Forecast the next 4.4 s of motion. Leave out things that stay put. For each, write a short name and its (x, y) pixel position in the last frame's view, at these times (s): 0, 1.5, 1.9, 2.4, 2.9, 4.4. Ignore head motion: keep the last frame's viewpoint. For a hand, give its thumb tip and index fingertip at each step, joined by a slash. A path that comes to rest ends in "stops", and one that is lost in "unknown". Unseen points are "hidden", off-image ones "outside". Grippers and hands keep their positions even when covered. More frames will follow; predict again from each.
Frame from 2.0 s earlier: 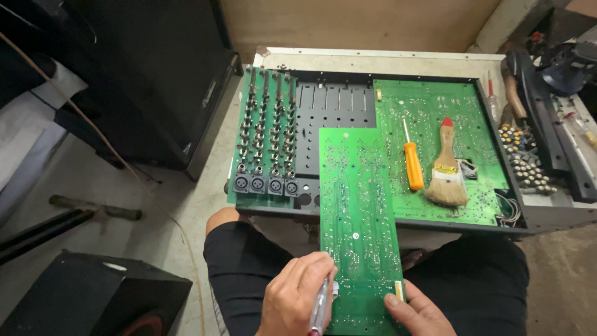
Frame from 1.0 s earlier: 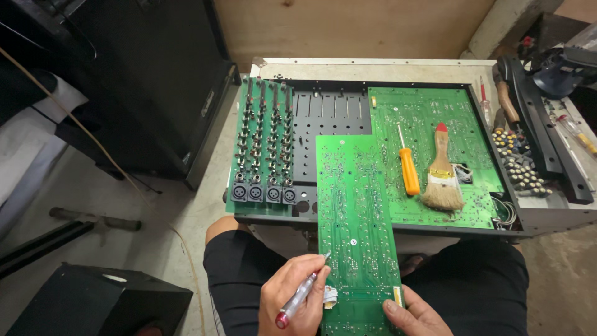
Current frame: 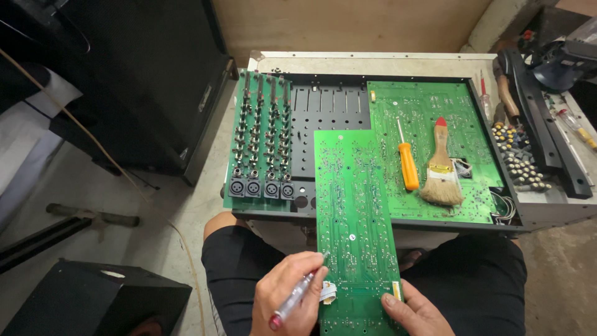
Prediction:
clear tester screwdriver with red cap: (298, 294) (342, 317) (342, 317) (344, 316) (343, 316) (337, 303)
left hand: (324, 268)/(316, 260) (350, 288)/(346, 276) (351, 286)/(347, 273) (352, 283)/(348, 270) (352, 283)/(348, 271) (349, 277)/(346, 269)

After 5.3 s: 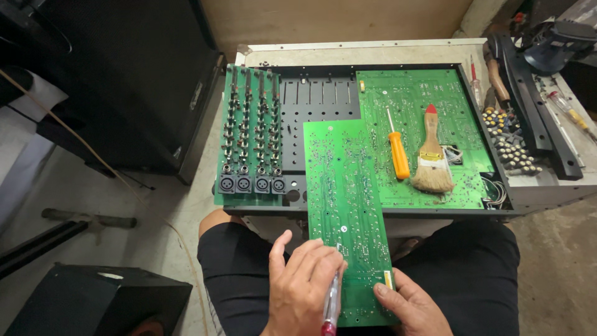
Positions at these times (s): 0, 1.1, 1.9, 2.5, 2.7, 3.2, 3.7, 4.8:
long green circuit board: (344, 217) (345, 217) (348, 217) (358, 199) (358, 199) (356, 197) (355, 193) (354, 191)
clear tester screwdriver with red cap: (333, 294) (318, 289) (311, 282) (301, 271) (298, 271) (298, 269) (299, 262) (298, 257)
left hand: (342, 267)/(339, 255) (336, 255)/(331, 246) (333, 262)/(327, 253) (317, 256)/(310, 245) (313, 257)/(302, 252) (312, 257)/(301, 251) (312, 250)/(303, 245) (311, 246)/(302, 242)
right hand: (380, 287)/(367, 269) (384, 286)/(369, 267) (384, 279)/(372, 266) (389, 256)/(380, 243) (383, 249)/(379, 237) (377, 244)/(375, 233) (375, 239)/(376, 229) (381, 243)/(380, 230)

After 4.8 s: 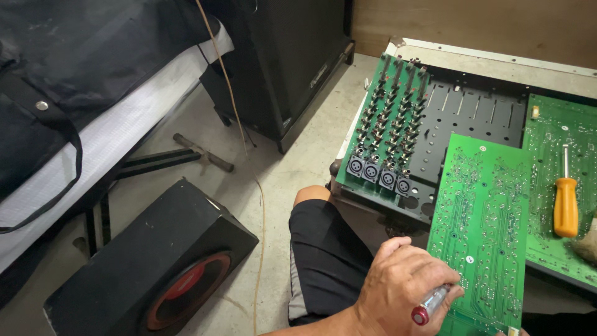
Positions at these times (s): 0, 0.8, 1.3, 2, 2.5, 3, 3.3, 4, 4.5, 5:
long green circuit board: (478, 245) (478, 249) (473, 251) (471, 248) (473, 253) (475, 257) stops
clear tester screwdriver with red cap: (436, 300) (436, 308) (443, 305) (441, 304) (430, 290) (443, 314) outside (463, 325) outside (470, 283)
left hand: (456, 296)/(448, 286) (458, 302)/(453, 293) (468, 297)/(466, 288) (463, 296)/(463, 283) (467, 286)/(461, 277) (476, 311)/(471, 301) (468, 315)/(477, 306) (493, 318)/(489, 309) (483, 329)/(482, 320) (488, 277)/(487, 265)
right hand: (496, 319)/(496, 303) (497, 328)/(491, 306) outside/(481, 315) (494, 335)/(482, 316) outside/(482, 312) outside/(479, 319) outside/(480, 319) outside/(489, 321) outside/(493, 325) outside/(493, 326)

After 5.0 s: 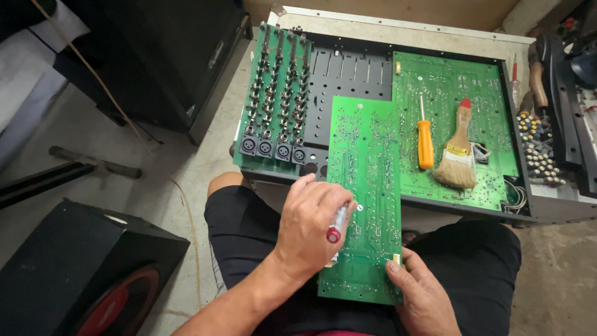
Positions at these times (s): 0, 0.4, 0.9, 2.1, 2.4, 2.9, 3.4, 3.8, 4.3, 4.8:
clear tester screwdriver with red cap: (340, 217) (367, 240) (402, 257) (355, 284) (352, 264) (343, 229) (338, 228) (355, 252) (357, 259) (362, 285)
left hand: (354, 208)/(349, 198) (379, 228)/(374, 219) (406, 249)/(408, 237) (373, 275)/(368, 267) (371, 255)/(368, 245) (356, 217)/(350, 209) (352, 218)/(350, 211) (350, 229)/(354, 217) (374, 254)/(368, 248) (375, 280)/(370, 269)
right hand: (394, 264)/(382, 249) (394, 261)/(382, 246) (406, 256)/(391, 238) (405, 256)/(388, 241) (400, 247)/(386, 232) stops

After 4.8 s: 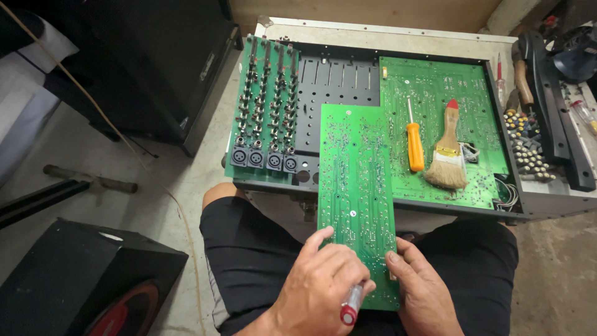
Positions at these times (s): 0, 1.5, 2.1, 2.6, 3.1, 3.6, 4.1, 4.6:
long green circuit board: (356, 203) (358, 203) (356, 203) (355, 203) (356, 203) (355, 202) (361, 201) (368, 197)
clear tester screwdriver with red cap: (355, 296) (349, 250) (302, 286) (295, 280) (304, 280) (297, 271) (285, 286) (289, 269)
left hand: (368, 290)/(362, 279) (353, 237)/(356, 221) (309, 265)/(307, 247) (303, 261)/(299, 246) (318, 257)/(312, 243) (312, 248)/(305, 235) (309, 245)/(300, 237) (316, 241)/(308, 231)

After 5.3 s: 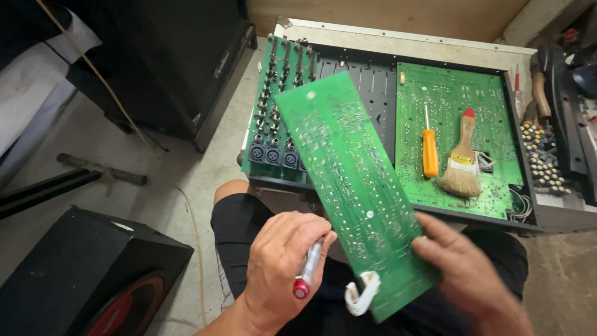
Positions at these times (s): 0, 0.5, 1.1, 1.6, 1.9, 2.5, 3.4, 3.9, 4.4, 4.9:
long green circuit board: (358, 194) (351, 211) (353, 212) (363, 209) (357, 193) (359, 189) (362, 192) (361, 193) (362, 197) (359, 186)
clear tester screwdriver with red cap: (311, 260) (310, 230) (317, 215) (335, 221) (296, 220) (281, 195) (295, 196) (304, 208) (295, 230) (282, 218)
left hand: (331, 237)/(325, 225) (326, 234)/(324, 233) (334, 227)/(335, 227) (334, 238)/(334, 235) (298, 215)/(297, 203) (290, 198)/(283, 193) (300, 196)/(290, 189) (299, 209)/(297, 196) (305, 217)/(298, 209) (303, 202)/(295, 197)
right hand: (415, 243)/(398, 219) (420, 225)/(400, 209) (454, 241)/(489, 224) (444, 270)/(432, 250) (442, 233)/(428, 228) (448, 226)/(433, 227) (340, 252)/(349, 229) (351, 226)/(342, 202) (352, 227)/(339, 201) (348, 219)/(340, 193)

